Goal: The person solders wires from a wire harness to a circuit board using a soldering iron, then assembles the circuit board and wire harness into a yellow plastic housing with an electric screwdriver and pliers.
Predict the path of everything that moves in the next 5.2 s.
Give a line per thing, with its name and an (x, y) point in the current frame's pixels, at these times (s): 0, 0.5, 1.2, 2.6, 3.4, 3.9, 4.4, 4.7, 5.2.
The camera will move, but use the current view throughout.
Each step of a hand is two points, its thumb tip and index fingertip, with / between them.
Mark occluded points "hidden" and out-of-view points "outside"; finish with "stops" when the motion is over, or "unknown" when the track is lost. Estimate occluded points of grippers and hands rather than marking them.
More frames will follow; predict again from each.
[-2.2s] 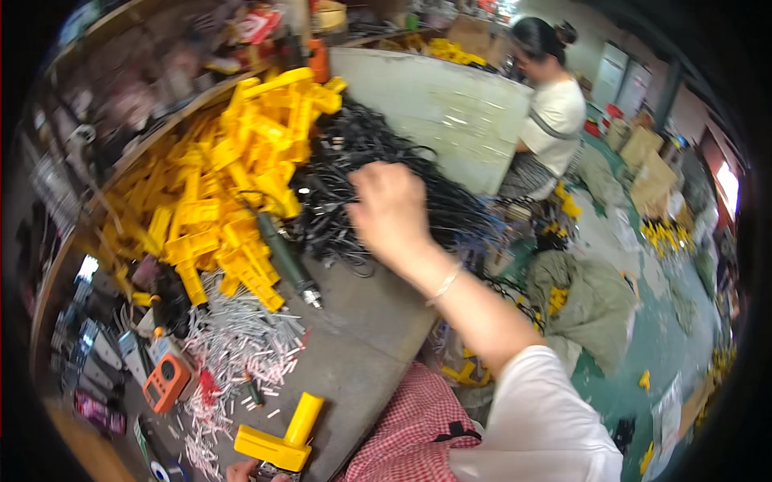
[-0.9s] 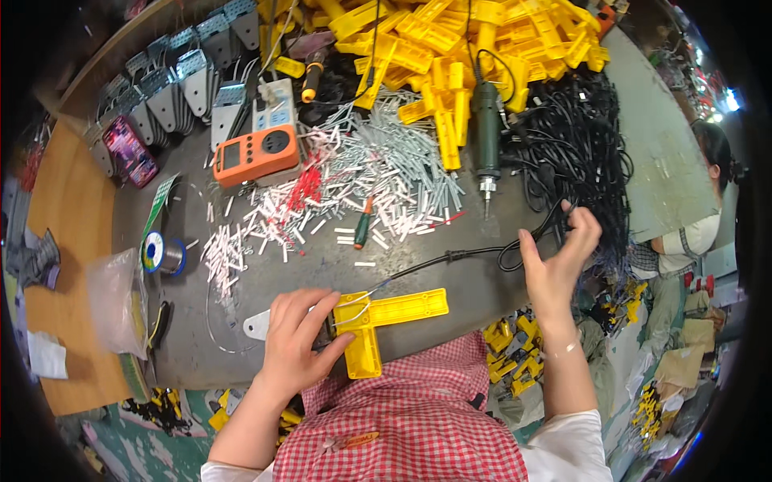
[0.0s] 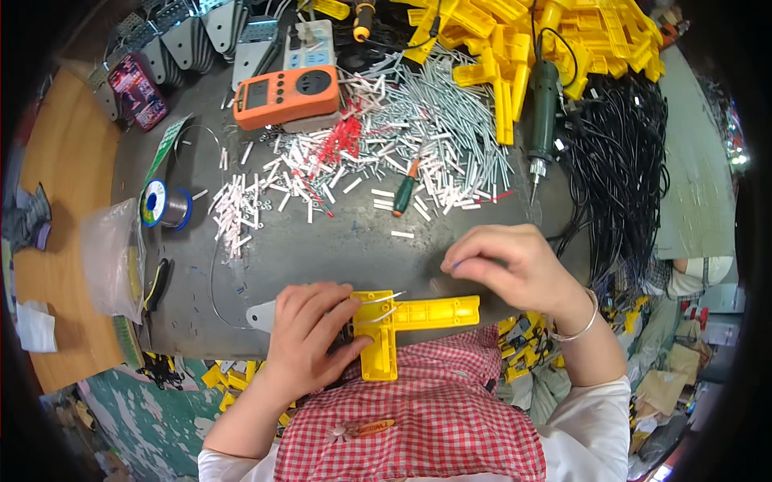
black power cord: (560, 245) (559, 238) (537, 253) (534, 253) (540, 255) (536, 256) (538, 254) (537, 249) (537, 261)
white insulating sleeve: (402, 234) (396, 246) hidden (434, 269) hidden hidden hidden hidden hidden
white insulating sleeve: hidden hidden (346, 187) hidden hidden hidden hidden (403, 278) hidden
left hand: (362, 343)/(356, 301) (387, 249)/(388, 239) (363, 292)/(377, 267) (357, 191)/(352, 179) (366, 271)/(379, 256) (372, 276)/(378, 264) (385, 295)/(391, 282) (394, 301)/(402, 270) (323, 242)/(318, 214)
right hand: (459, 274)/(456, 268) (439, 241)/(433, 240) (395, 271)/(398, 282) (406, 238)/(402, 246) (394, 262)/(393, 271) (397, 278)/(391, 288) (394, 280)/(391, 282) (408, 276)/(406, 282) (392, 287)/(393, 282)

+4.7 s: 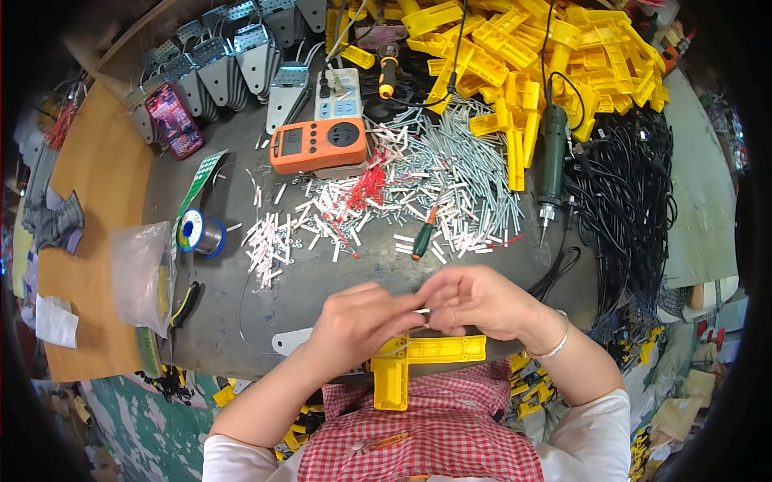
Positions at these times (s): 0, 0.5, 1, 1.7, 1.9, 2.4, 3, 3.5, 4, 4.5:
yellow plastic housing with metal heating plate: (388, 351) (388, 351) (388, 351) (388, 351) (388, 351) (388, 351) (390, 340) stops
black power cord: (543, 287) (543, 298) (554, 298) (534, 292) (544, 296) (535, 291) (549, 293) (548, 290) (537, 293) (543, 298)
left hand: (413, 332)/(421, 305) (352, 276)/(349, 251) (373, 346)/(360, 344) (359, 251)/(349, 252) (357, 257)/(352, 256) (390, 305)/(388, 293) (377, 353)/(374, 351) (389, 345)/(384, 336) (389, 322)/(389, 312) (388, 325)/(389, 316)
right hand: (427, 310)/(424, 316) (412, 320)/(412, 315) (429, 330)/(429, 320) (414, 287)/(421, 280) (436, 319)/(436, 310) (403, 287)/(402, 282) (415, 326)/(416, 313) (401, 313)/(410, 307) (416, 298)/(413, 294) (413, 315)/(414, 309)

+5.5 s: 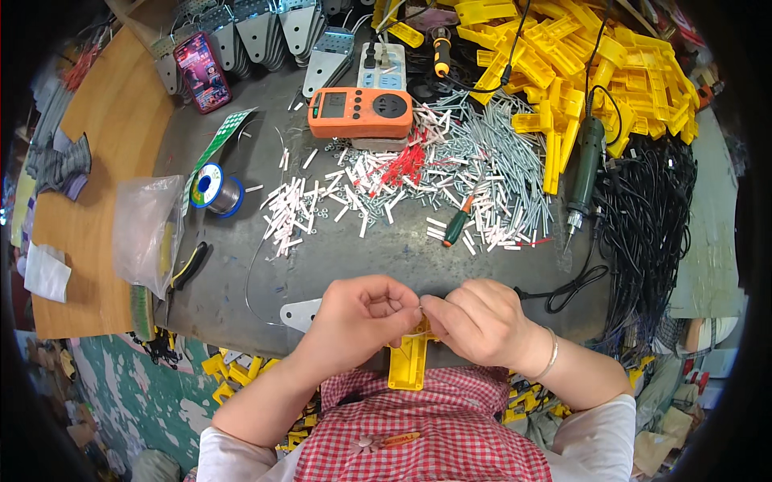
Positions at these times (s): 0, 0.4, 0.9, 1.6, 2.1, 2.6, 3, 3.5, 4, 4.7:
yellow plastic housing with metal heating plate: (410, 337) (410, 337) (410, 337) (407, 322) stops
left hand: (419, 310)/(418, 307) (414, 314)/(411, 307) (413, 324)/(415, 314) (405, 355)/(425, 338) (415, 348)/(432, 334) (400, 354)/(418, 338) (404, 345)/(415, 336) (413, 344)/(413, 337) (413, 344)/(416, 335) (409, 345)/(419, 342)
right hand: (439, 321)/(435, 297) (444, 311)/(442, 302) (440, 315)/(436, 305) (436, 301)/(438, 296) (434, 298)/(437, 293) (438, 304)/(438, 297) (437, 349)/(438, 333) (442, 336)/(440, 329) (446, 341)/(446, 335) (440, 348)/(442, 333)

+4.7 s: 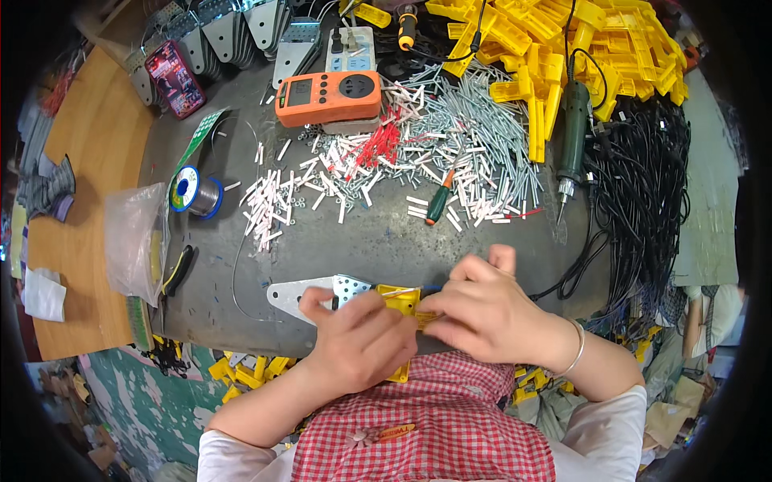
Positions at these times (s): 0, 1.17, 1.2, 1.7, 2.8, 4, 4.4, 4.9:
black power cord: (568, 278) (547, 293) stops
black and yellow soldering iron: (407, 28) (451, 20) (456, 25) (421, 128) (453, 174) (443, 207) (442, 206) (457, 195)
strand of solder wire: (233, 280) (230, 272) (230, 272) (276, 268) (326, 262) (326, 281) (291, 262) (227, 229)
left hand: (400, 331)/(410, 327) (267, 336)/(260, 325) (266, 336)/(259, 325) (338, 328)/(347, 310) (390, 312)/(398, 303) (393, 335)/(406, 326) (330, 313)/(342, 297) (283, 289)/(284, 273)
right hand: (433, 331)/(433, 316) (444, 18)/(443, 9) (469, 12)/(464, 11) (421, 98)/(429, 122) (450, 128)/(449, 155) (430, 158)/(438, 177) (428, 159)/(436, 177) (444, 148)/(452, 169)

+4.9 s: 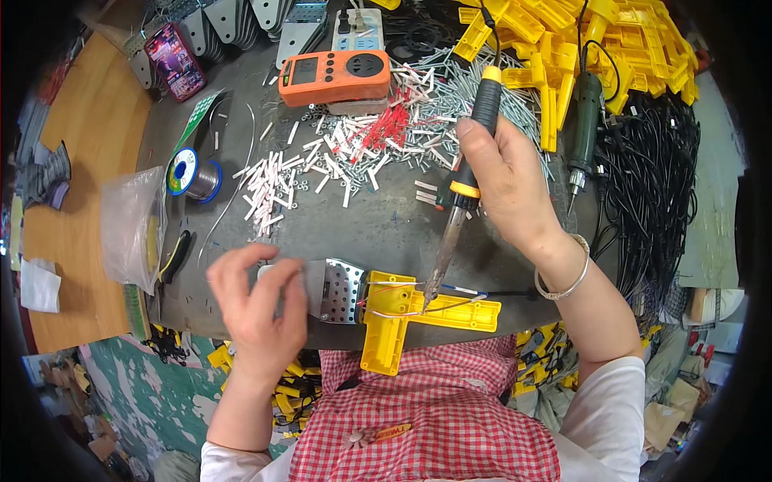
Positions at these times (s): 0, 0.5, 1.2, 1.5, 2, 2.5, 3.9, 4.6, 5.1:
black and yellow soldering iron: (467, 180) (466, 184) (498, 194) (490, 196) (497, 197) (485, 201) (434, 13) hidden hidden
strand of solder wire: (223, 214) (223, 214) (210, 226) (231, 235) (323, 248) (328, 248) hidden hidden hidden
left hand: (281, 277)/(282, 261) (389, 329)/(394, 309) (225, 279)/(223, 268) (245, 293)/(243, 289) (393, 330)/(403, 321) (397, 329)/(409, 320) (350, 324)/(353, 265) (348, 285)/(350, 237) (314, 216)/(314, 206)
right hand: (454, 131)/(461, 153) (460, 133)/(462, 159) (516, 172)/(504, 152) (505, 179)/(495, 152) (512, 176)/(505, 152) (497, 182)/(491, 151) (431, 46)/(430, 13) (400, 243)/(410, 234) (342, 219)/(366, 208)

